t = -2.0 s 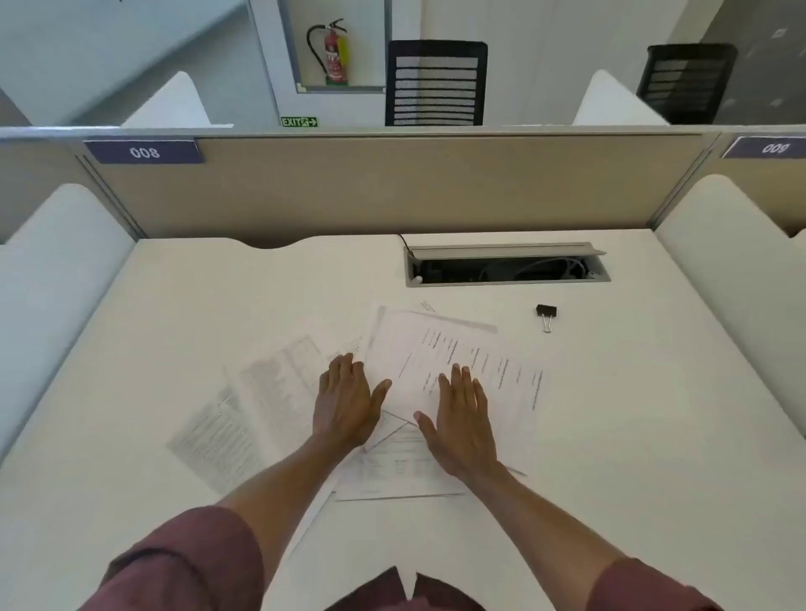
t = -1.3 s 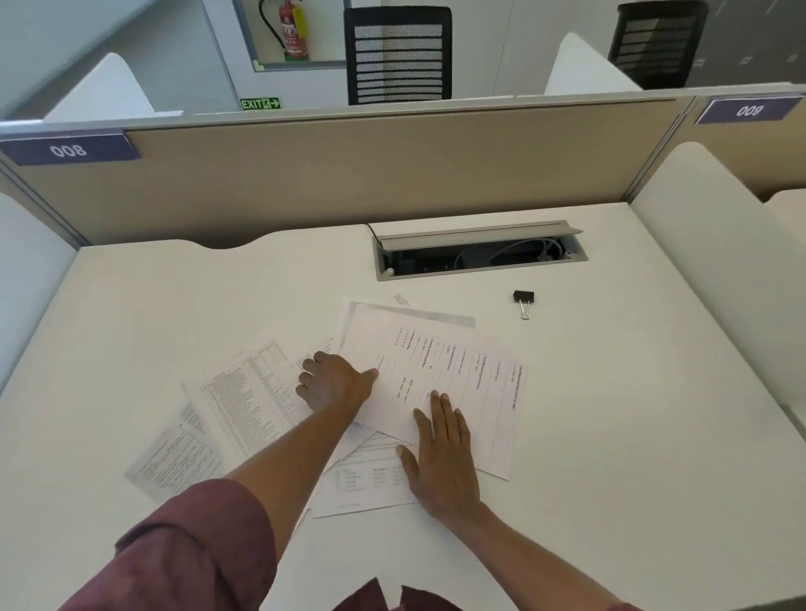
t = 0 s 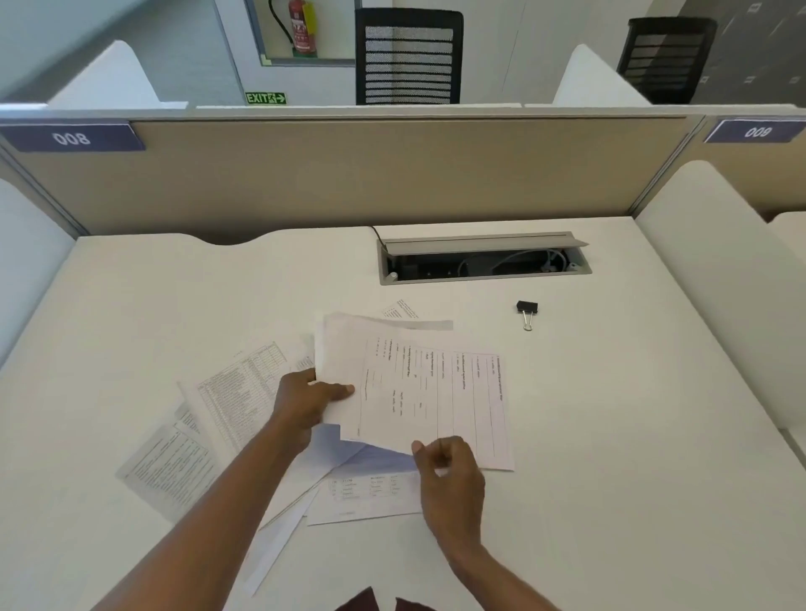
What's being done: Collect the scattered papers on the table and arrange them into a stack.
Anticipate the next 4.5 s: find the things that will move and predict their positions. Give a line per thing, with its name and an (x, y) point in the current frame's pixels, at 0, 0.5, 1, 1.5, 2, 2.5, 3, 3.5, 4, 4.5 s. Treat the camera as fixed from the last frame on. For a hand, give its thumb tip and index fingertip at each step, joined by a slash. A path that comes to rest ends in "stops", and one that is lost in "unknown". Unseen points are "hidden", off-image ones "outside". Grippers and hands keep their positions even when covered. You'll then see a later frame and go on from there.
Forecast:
stack of papers with printed form on top: (422, 393) (414, 439) (405, 420) (418, 472) (457, 413) (447, 442) (443, 441) (450, 444) (425, 440) (363, 435)
white sheet with paragraphs of text: (398, 311) (398, 311) (398, 311) (398, 311) (398, 311) (369, 360) (374, 344) (389, 377) (356, 381) hidden
left hand: (353, 396)/(341, 381) (366, 495)/(354, 470) (342, 433)/(325, 391) (367, 453)/(365, 429) (340, 346)/(339, 373) (367, 368)/(322, 325) (349, 345)/(343, 342) (376, 435)/(391, 420) (328, 411)/(349, 437) (280, 425)/(196, 438)
right hand: (416, 445)/(425, 456) (432, 452)/(448, 442) (427, 450)/(433, 420) (439, 466)/(439, 441) (475, 425)/(493, 413) (464, 454)/(484, 437) (463, 449)/(475, 425) (470, 450)/(480, 428) (438, 435)/(452, 410) (378, 420)/(389, 391)

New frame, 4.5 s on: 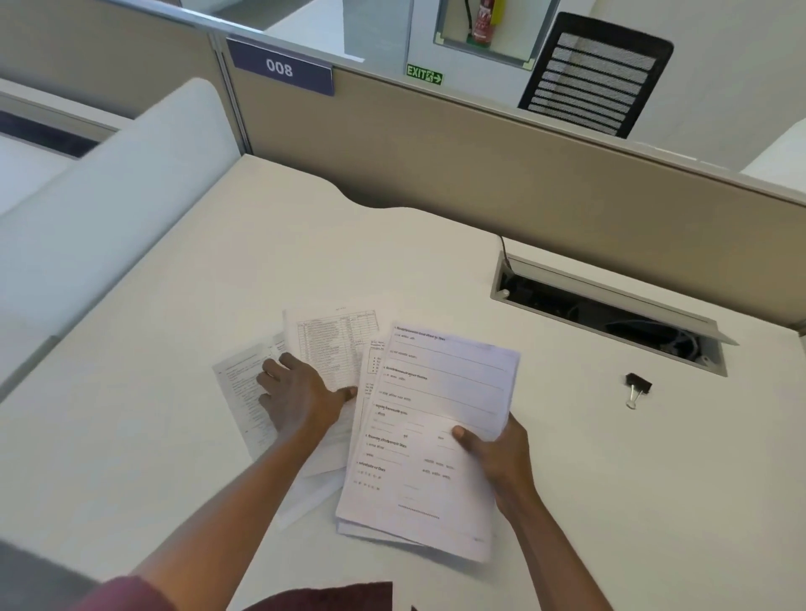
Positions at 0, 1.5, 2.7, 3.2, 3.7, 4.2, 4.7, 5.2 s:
stack of papers with printed form on top: (431, 438) (451, 449) (474, 480) (395, 447) (286, 495) (270, 491) (317, 453) (435, 448)
grey sheet with two text columns: (246, 391) (246, 391) (246, 391) (246, 391) (267, 366) (277, 369) (316, 335) hidden
left hand: (358, 393)/(285, 370) (415, 430)/(403, 401) (438, 433)/(435, 415) (356, 443)/(360, 427) (236, 479)/(240, 456) (216, 495)/(222, 468) (265, 455)/(270, 433) (386, 420)/(385, 393)
right hand: (451, 432)/(470, 408) (468, 444)/(488, 422) (492, 483)/(508, 463) (424, 447)/(436, 402) (378, 389)/(374, 367) (345, 397)/(362, 375) (386, 418)/(379, 403) (485, 448)/(479, 435)

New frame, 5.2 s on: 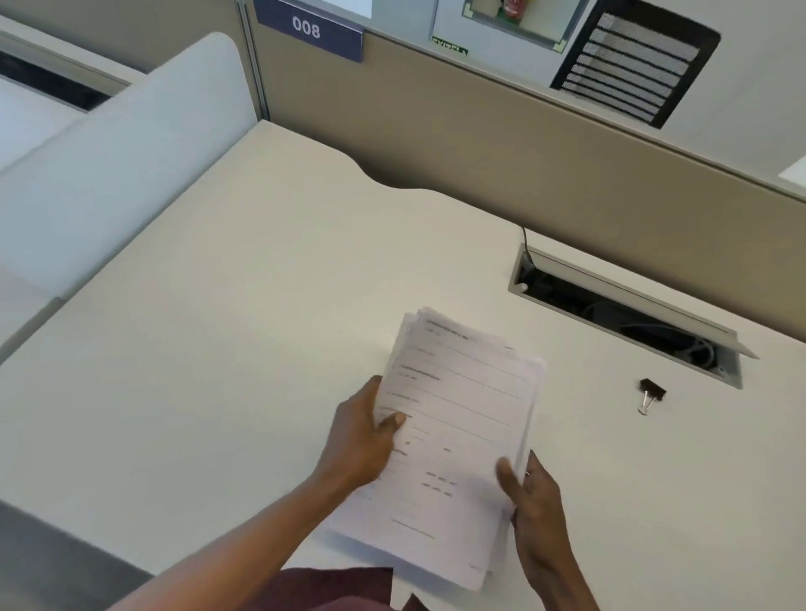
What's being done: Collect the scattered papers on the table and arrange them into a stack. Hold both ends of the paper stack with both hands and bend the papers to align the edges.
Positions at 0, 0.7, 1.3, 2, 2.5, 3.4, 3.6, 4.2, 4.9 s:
stack of papers with printed form on top: (447, 443) (478, 442) (471, 443) (457, 433) (460, 431) (515, 381) (526, 349) (495, 377) (505, 383)
white sheets with small table and text: (450, 397) (450, 397) (428, 353) hidden hidden hidden hidden hidden hidden
left hand: (397, 411)/(398, 383) (445, 427)/(415, 408) (423, 418)/(384, 400) (447, 403)/(399, 375) (450, 392)/(404, 376) (454, 369)/(440, 385) (466, 337)/(483, 321) (441, 359)/(452, 346) (452, 359)/(461, 348)
right hand: (500, 449)/(491, 433) (499, 457)/(517, 444) (498, 460)/(516, 444) (484, 456)/(523, 442) (483, 455)/(523, 439) (540, 421)/(554, 415) (546, 390)/(566, 375) (503, 403)/(544, 376) (510, 411)/(550, 379)

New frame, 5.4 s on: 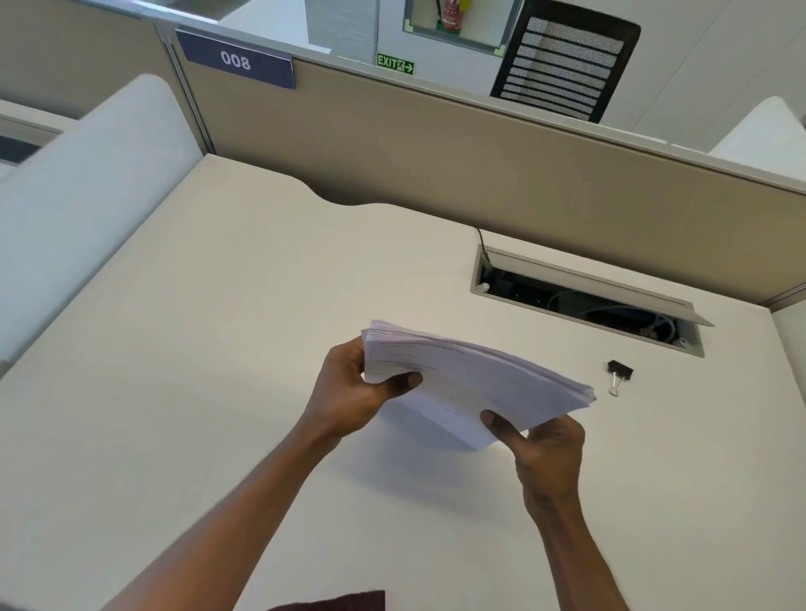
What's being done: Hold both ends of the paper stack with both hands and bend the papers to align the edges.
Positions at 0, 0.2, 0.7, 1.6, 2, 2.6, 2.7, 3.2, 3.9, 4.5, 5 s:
left hand: (418, 370)/(413, 342) (416, 372)/(417, 352) (421, 380)/(419, 357) (427, 376)/(424, 344) (428, 377)/(425, 339) (432, 374)/(429, 335) (433, 375)/(429, 338) (434, 376)/(431, 339) (433, 380)/(428, 348) (424, 377)/(415, 348) (425, 381)/(420, 352)
right hand: (479, 416)/(503, 384) (467, 416)/(505, 379) (471, 421)/(505, 380) (472, 379)/(556, 307) (433, 398)/(504, 313) (433, 395)/(487, 325) (450, 389)/(496, 333) (466, 386)/(523, 328) (514, 416)/(588, 346) (476, 418)/(512, 378) (480, 419)/(502, 381)

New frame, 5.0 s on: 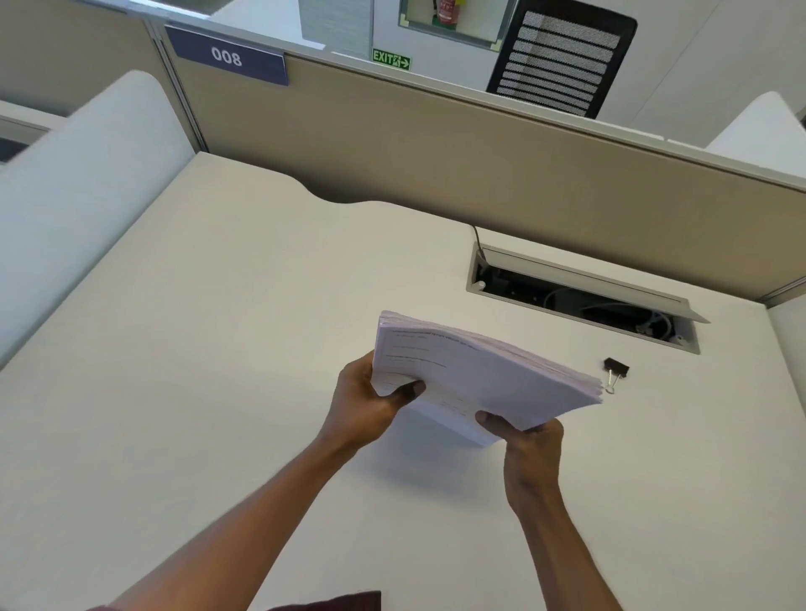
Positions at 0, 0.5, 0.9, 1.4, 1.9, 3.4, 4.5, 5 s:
stack of papers with printed form on top: (469, 375) (468, 382) (460, 359) (480, 364) (460, 361) (421, 468) (455, 365) (453, 367)
left hand: (420, 381)/(415, 352) (416, 390)/(413, 367) (404, 379)/(403, 359) (406, 372)/(409, 357) (393, 378)/(396, 358) (411, 388)/(404, 375) (395, 340)/(393, 331) (394, 358)/(391, 342)
right hand: (475, 419)/(498, 381) (465, 421)/(497, 379) (466, 423)/(476, 418) (465, 415)/(498, 380) (457, 410)/(476, 385) (484, 500)/(470, 473) (501, 402)/(526, 371) (495, 404)/(520, 376)

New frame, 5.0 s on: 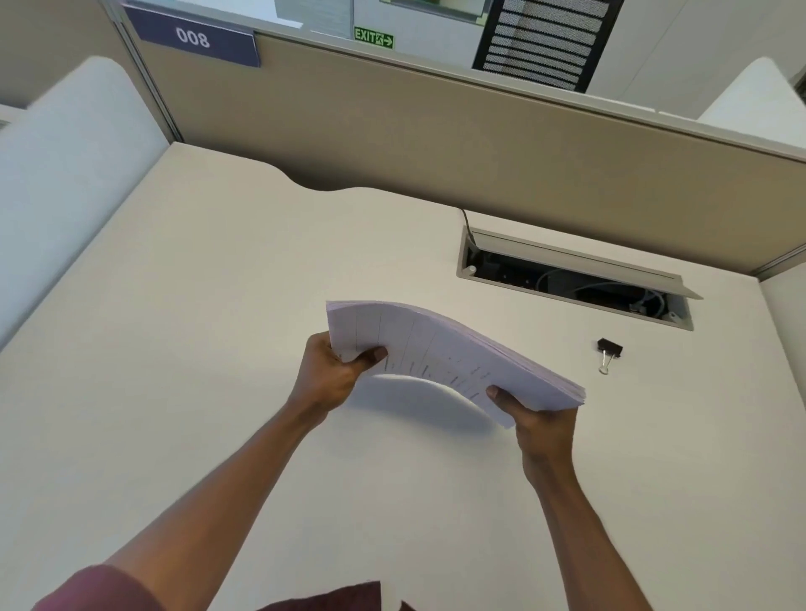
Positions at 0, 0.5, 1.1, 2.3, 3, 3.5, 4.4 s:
stack of papers with printed form on top: (443, 357) (449, 356) (442, 356) (459, 367) (435, 390) (419, 416) (407, 422)
left hand: (383, 349)/(379, 334) (386, 347)/(378, 323) (380, 362)/(368, 358) (377, 358)/(365, 354) (364, 348)/(373, 351) (377, 356)/(382, 366) (373, 366)/(354, 370)
right hand: (487, 392)/(512, 362) (489, 392)/(515, 368) (485, 396)/(505, 371) (476, 436)/(480, 412) (468, 446)/(482, 414) (482, 418)/(485, 409) (469, 410)/(471, 409)

